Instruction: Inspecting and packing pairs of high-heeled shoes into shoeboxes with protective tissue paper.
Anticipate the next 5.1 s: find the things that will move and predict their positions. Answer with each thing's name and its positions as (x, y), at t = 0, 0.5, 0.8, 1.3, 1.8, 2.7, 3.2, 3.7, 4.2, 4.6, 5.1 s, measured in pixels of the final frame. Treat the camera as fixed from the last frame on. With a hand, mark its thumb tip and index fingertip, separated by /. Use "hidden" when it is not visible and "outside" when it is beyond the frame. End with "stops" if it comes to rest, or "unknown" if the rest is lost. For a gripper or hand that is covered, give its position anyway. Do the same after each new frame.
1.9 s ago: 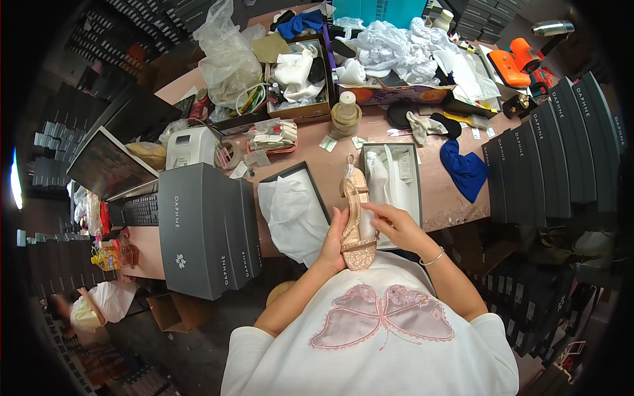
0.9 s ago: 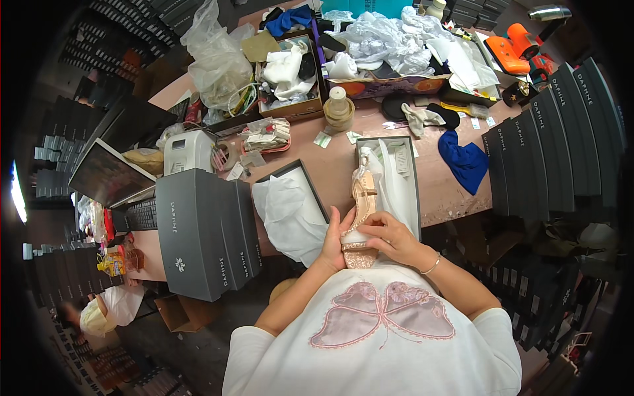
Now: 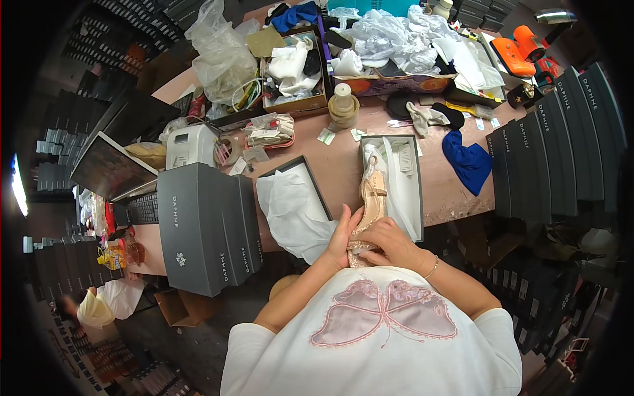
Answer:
rose-gold heeled sandal: (371, 214) (369, 215) (373, 216) (366, 205) (343, 196) (312, 215) (347, 221) (357, 179) (336, 192) (327, 194) (303, 190)
blue cloth: (468, 161) (468, 161) (468, 161) (468, 161) (468, 161) (468, 161) (468, 153) (430, 189) (367, 234) (376, 236) (454, 185)
left hand: (345, 203)/(375, 203) (337, 202)/(369, 200) (341, 204)/(373, 203) (331, 190)/(368, 187) (323, 184)/(332, 175) (295, 203)/(304, 199) (326, 210)/(350, 205) (327, 176)/(355, 175) (315, 184)/(342, 182) (297, 182)/(325, 179) (303, 191)/(302, 179)
right hand: (364, 257)/(361, 242) (380, 244)/(384, 229) (381, 244)/(379, 235) (405, 215)/(406, 195) (398, 207)/(368, 215) (383, 211)/(391, 197) (455, 159)/(462, 139) (436, 203)/(437, 184) (350, 231)/(355, 218) (387, 236)/(394, 230) (381, 212)/(387, 184)

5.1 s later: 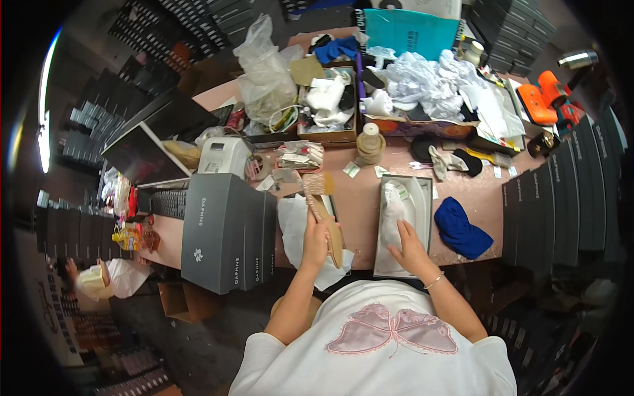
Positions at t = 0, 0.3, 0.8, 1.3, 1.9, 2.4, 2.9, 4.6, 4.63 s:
rose-gold heeled sandal: (323, 216) (319, 213) (325, 231) stops
rose-gold heeled sandal: hidden hidden hidden hidden (417, 237) (464, 220) (395, 219) (405, 210) (410, 214)
white tissue shoe bag: (396, 215) (395, 216) (389, 214) (386, 222) (377, 247) (373, 180) (411, 179) stops
left hand: (322, 216)/(323, 205) (331, 236)/(314, 216) (394, 263)/(377, 225) (346, 240)/(358, 225) (328, 224)/(349, 220) (311, 189)/(323, 183) (388, 202)/(401, 200) (405, 228)/(407, 210) (404, 231)/(408, 211)
right hand: (391, 247)/(400, 222) (386, 251)/(402, 224) (392, 235)/(397, 224) (368, 267)/(369, 256) (425, 237)/(424, 227) (484, 232)/(480, 234) (417, 256)/(435, 229) (421, 261)/(422, 230) (425, 259)/(425, 227)

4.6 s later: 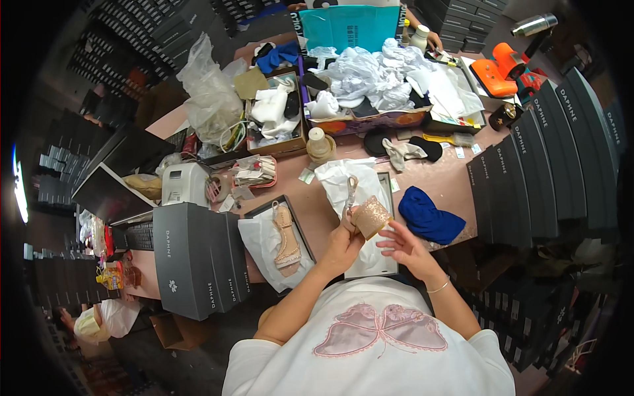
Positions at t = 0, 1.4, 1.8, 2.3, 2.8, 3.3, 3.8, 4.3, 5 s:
rose-gold heeled sandal: (366, 214) (360, 220) (369, 215) (432, 206) (435, 249) (394, 277) hidden hidden hidden
white tissue shoe bag: (349, 182) (349, 182) (349, 182) (379, 193) (391, 206) (371, 234) (423, 215) (448, 202) (435, 203)
gray shoebox base: (371, 241) (371, 241) (371, 241) (371, 241) (371, 241) (371, 241) (371, 241) (371, 241) (358, 227)
left hand: (363, 232)/(363, 211) (359, 229)/(349, 210) (372, 230)/(364, 211) (345, 168)/(345, 169) (363, 209)/(362, 200) (351, 269)/(370, 253) (424, 283)/(446, 265) (448, 280)/(470, 260) (302, 240)/(285, 235)
right hand: (389, 257)/(386, 223) (367, 276)/(387, 219) (380, 263)/(393, 221) (451, 225)/(430, 203) (465, 262)/(438, 243) (399, 288)/(390, 271) (426, 232)/(412, 230) (424, 199)/(423, 193) (352, 280)/(345, 265)

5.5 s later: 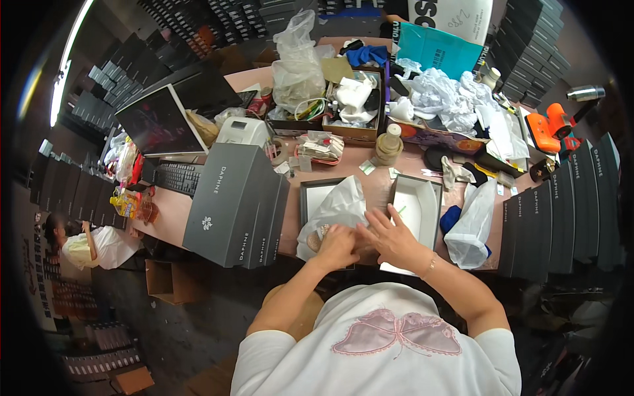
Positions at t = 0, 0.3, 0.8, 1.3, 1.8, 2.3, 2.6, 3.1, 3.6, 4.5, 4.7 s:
rose-gold heeled sandal: (319, 239) (369, 256) (428, 243) (417, 241) (426, 255) hidden hidden hidden hidden hidden hidden
white tissue shoe bag: (337, 210) (334, 203) (327, 211) (390, 206) (379, 225) (440, 230) (449, 245) (378, 201) (401, 226) (392, 236) (392, 235)
gray shoebox base: (413, 222) (413, 222) (413, 222) (413, 222) (413, 222) (413, 222) (413, 222) (413, 222) (410, 225) (402, 228) (402, 228)
left hand: (354, 252)/(358, 233) (361, 209)/(355, 188) (329, 177)/(329, 171) (357, 211)/(363, 199) (404, 234)/(406, 226) (436, 282)/(451, 274) (421, 303)/(435, 282) (378, 217)/(369, 206) (385, 265)/(388, 253) (410, 254)/(397, 242) (431, 223)/(430, 224)
right hand: (381, 250)/(365, 225) (393, 270)/(389, 253) (433, 268)/(421, 249) (415, 226)/(394, 229) (429, 248)/(407, 244) (442, 214)/(427, 204) (440, 218)/(427, 207) (435, 250)/(412, 245) (388, 248)/(397, 241) (471, 247)/(476, 233) (488, 226)/(491, 219)

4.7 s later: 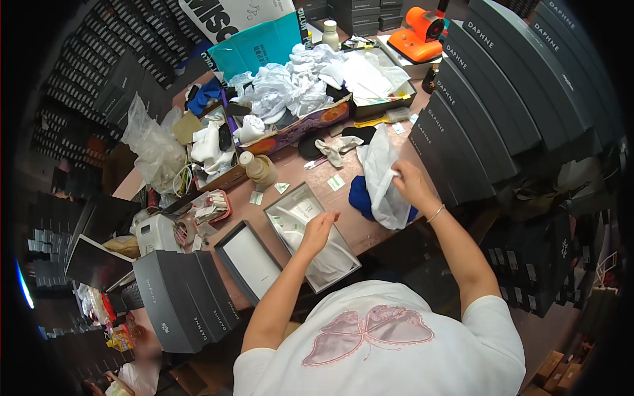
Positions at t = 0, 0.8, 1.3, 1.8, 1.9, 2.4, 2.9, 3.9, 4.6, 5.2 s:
white tissue shoe bag: (383, 179) (382, 220) (313, 224) (313, 224) hidden hidden hidden hidden hidden hidden
gray shoebox base: (312, 237) (312, 237) (312, 237) (312, 237) (312, 237) (321, 251) (513, 198) hidden hidden hidden
gray DAPHNE shoebox lid: (252, 263) (252, 263) (252, 263) (261, 250) (314, 231) (312, 234) (553, 59) hidden hidden hidden
gray shoebox base: hidden hidden hidden hidden hidden hidden hidden (220, 280) (304, 228) (304, 228)
gray DAPHNE shoebox lid: (160, 302) (160, 302) (160, 302) (160, 302) (160, 302) (160, 302) (160, 302) (198, 284) (317, 224) (248, 262)
left hand: (334, 214)/(338, 212) (353, 210)/(328, 184) (300, 250)/(292, 242) (283, 293)/(284, 282) (302, 286)/(301, 271) (305, 258)/(306, 255) (477, 86)/(458, 55) (196, 312)/(196, 300) (289, 251)/(289, 244) (280, 264)/(267, 248)
right hand: (395, 179)/(394, 171) (416, 250)/(410, 215) (333, 236)/(328, 218) (346, 231)/(343, 209) (344, 230)/(342, 211) (330, 231)/(331, 223) (591, 176)/(602, 122) (300, 281)/(292, 265) (355, 222)/(347, 228) (339, 228)/(330, 214)

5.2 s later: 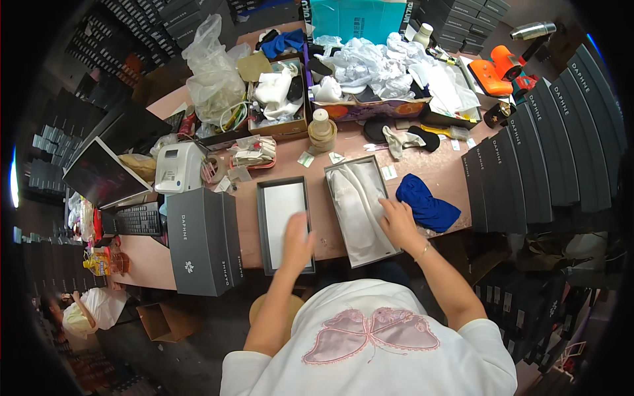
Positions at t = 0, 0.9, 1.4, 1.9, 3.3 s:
shoe wrapped in white tissue bag: (369, 203) (391, 205) (301, 240) (279, 283) (309, 217)
small white-green packet: hidden (317, 200) (317, 200) (314, 195) (375, 224)
left hand: (310, 235)/(302, 213) (367, 218)/(374, 213) (293, 227)/(293, 214) (248, 276)/(265, 257) (265, 218)/(287, 199)
right hand: (381, 217)/(378, 200) (406, 188)/(404, 188) (337, 205)/(336, 202) (317, 208)/(315, 204) (338, 256)/(338, 235)

